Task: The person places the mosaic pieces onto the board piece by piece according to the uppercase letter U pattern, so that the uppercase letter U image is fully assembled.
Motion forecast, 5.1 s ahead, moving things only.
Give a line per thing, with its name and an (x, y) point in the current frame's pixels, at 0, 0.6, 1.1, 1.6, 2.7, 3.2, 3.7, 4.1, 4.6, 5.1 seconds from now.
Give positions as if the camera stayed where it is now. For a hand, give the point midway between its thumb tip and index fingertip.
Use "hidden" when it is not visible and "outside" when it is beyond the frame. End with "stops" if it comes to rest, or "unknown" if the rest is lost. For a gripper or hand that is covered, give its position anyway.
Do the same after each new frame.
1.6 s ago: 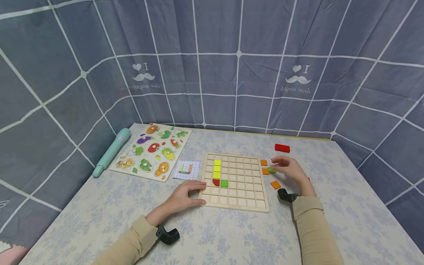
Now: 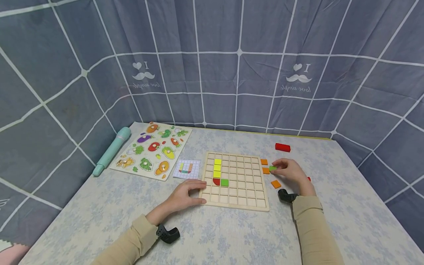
green square tile: (272, 169) (259, 166) (241, 174) (233, 181) stops
right hand: (270, 168) (256, 166) (238, 174) (230, 182) (237, 176) (262, 161) (293, 157) (303, 165) (307, 171) (307, 175)

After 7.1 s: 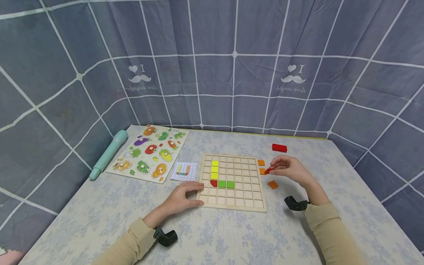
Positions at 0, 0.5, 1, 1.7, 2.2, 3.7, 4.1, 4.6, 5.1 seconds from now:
red quarter-circle tile: (268, 170) (248, 177) (239, 185) stops
orange square tile: (273, 185) (273, 185) (273, 185) (273, 185) (273, 185) (273, 184) (271, 179) (260, 170) (245, 173)
right hand: (269, 169) (247, 175) (238, 181) (237, 184) (252, 174) (270, 183) (268, 179) (257, 171) (241, 174)

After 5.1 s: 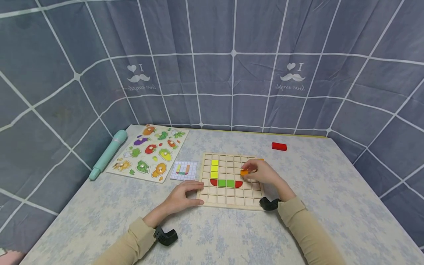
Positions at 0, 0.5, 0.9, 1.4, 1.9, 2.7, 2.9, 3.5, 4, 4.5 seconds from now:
orange square tile: (263, 171) (263, 171) (263, 171) (263, 171) (263, 171) (263, 171) (263, 171) (263, 171) (265, 170) (253, 162)
right hand: (241, 174) (236, 177) (235, 177) (239, 173) (253, 164) (262, 166) (262, 168) (262, 170) (263, 170) (251, 163)

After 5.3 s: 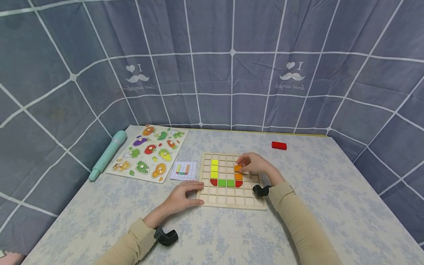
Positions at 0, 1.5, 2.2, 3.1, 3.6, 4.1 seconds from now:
orange square tile: (260, 161) (260, 161) (260, 161) (262, 160) (254, 157) (242, 159)
right hand: (236, 168) (253, 155) (259, 159) (261, 160) (252, 157) (240, 159)

